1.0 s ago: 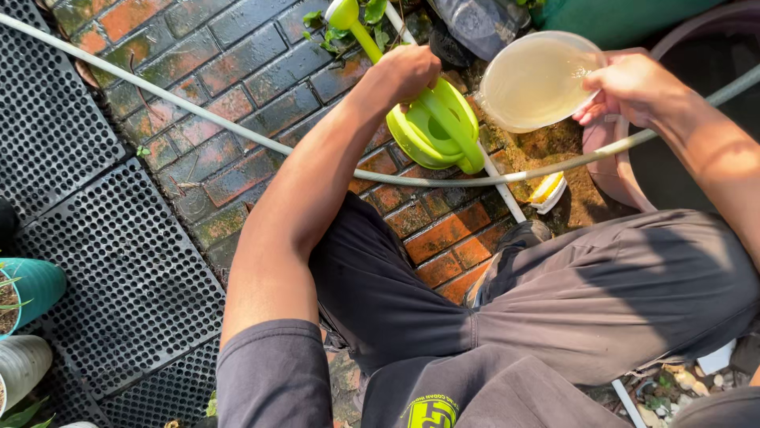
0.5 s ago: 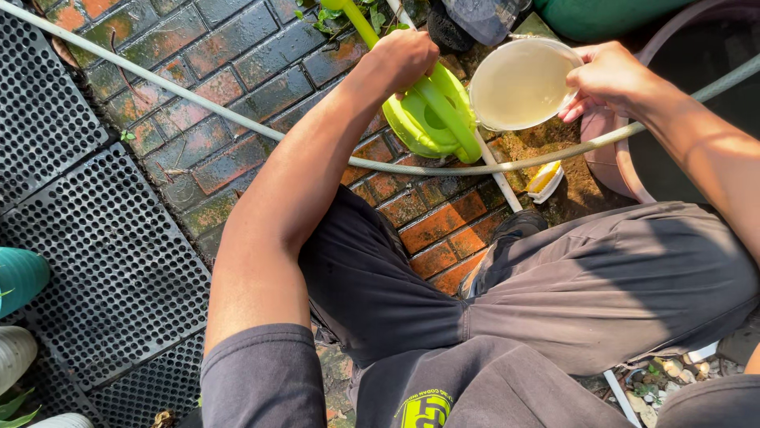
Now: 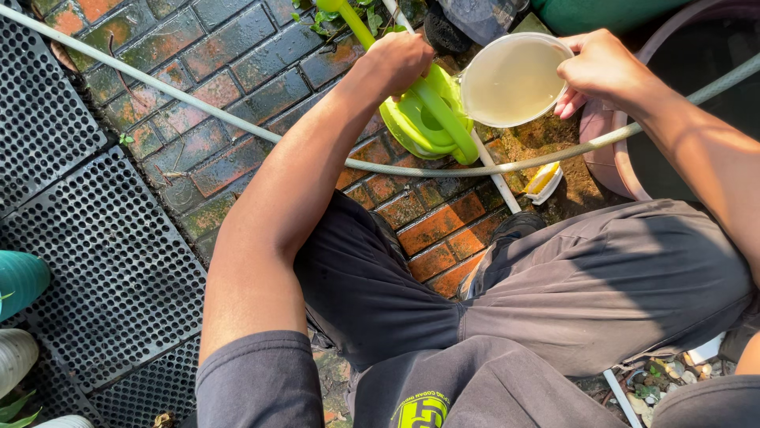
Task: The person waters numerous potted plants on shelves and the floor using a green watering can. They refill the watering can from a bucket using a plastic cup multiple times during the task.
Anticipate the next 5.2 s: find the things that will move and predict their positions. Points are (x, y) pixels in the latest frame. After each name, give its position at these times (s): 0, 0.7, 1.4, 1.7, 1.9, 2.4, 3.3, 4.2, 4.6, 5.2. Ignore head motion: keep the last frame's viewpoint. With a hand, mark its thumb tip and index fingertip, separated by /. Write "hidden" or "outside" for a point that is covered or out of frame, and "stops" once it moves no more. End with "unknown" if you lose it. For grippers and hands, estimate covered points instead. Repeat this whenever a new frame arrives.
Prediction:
translucent plastic measuring jug: (515, 80) (521, 72) (525, 61) (527, 57) (528, 56) (529, 52) (534, 41) (530, 37) (531, 30) (529, 22)
left hand: (410, 73)/(415, 76) (409, 75)/(413, 78) (396, 81)/(413, 76) (394, 82)/(411, 78) (398, 79)/(415, 77) (398, 79)/(412, 75) (402, 75)/(409, 73) stops
right hand: (566, 72)/(540, 55) (579, 56)/(545, 45) (588, 38)/outside (592, 39)/(578, 9) (592, 35)/(585, 17) (594, 25)/(573, 5) (614, 20)/outside (603, 16)/outside (581, 10)/outside (580, 10)/outside

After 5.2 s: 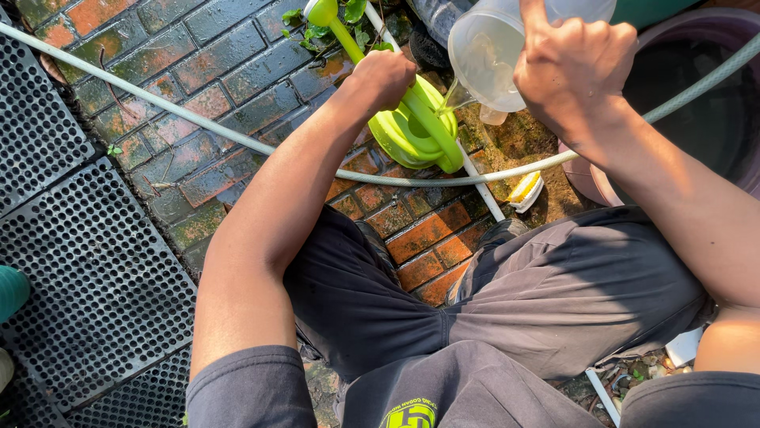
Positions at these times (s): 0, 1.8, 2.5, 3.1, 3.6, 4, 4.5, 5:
translucent plastic measuring jug: (505, 50) outside outside outside outside (529, 72) (510, 102) (506, 106)
left hand: (393, 92)/(400, 89) (393, 104)/(398, 90) (391, 107)/(393, 91) (390, 108)/(396, 90) (391, 104)/(399, 87) (389, 112)/(391, 94) stops
right hand: (549, 40)/outside outside outside outside outside (589, 80)/(580, 57) (558, 102)/(540, 83) (555, 101)/(527, 81)

